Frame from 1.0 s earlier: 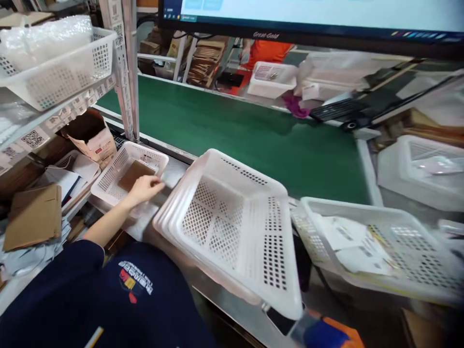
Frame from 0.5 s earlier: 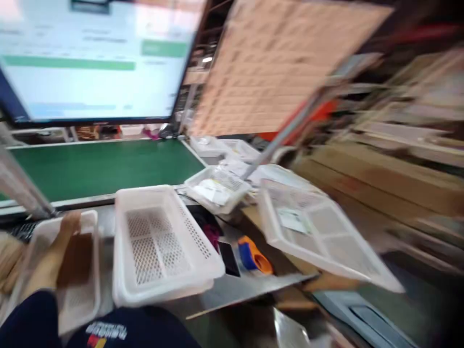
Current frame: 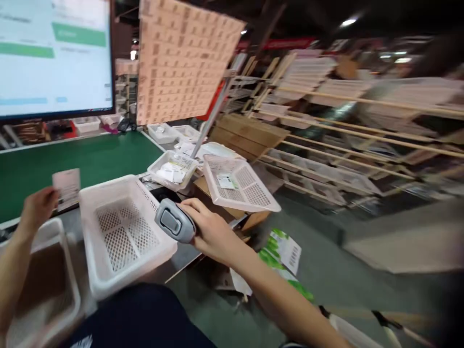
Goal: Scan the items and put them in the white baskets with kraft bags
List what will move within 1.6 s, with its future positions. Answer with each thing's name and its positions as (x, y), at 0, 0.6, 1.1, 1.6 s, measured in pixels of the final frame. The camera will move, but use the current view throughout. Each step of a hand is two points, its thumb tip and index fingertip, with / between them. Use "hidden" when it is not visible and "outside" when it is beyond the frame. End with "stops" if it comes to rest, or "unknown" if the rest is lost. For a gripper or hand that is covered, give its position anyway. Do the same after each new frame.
gray barcode scanner: (175, 221) (165, 235) (149, 230) (133, 225)
white shipping label: (67, 189) (113, 239) stops
left hand: (60, 194)/(62, 198) (100, 211)/(98, 199) (45, 245)/(37, 246) (55, 234)/(44, 223)
right hand: (191, 231)/(173, 208) (177, 235)/(158, 223) unknown

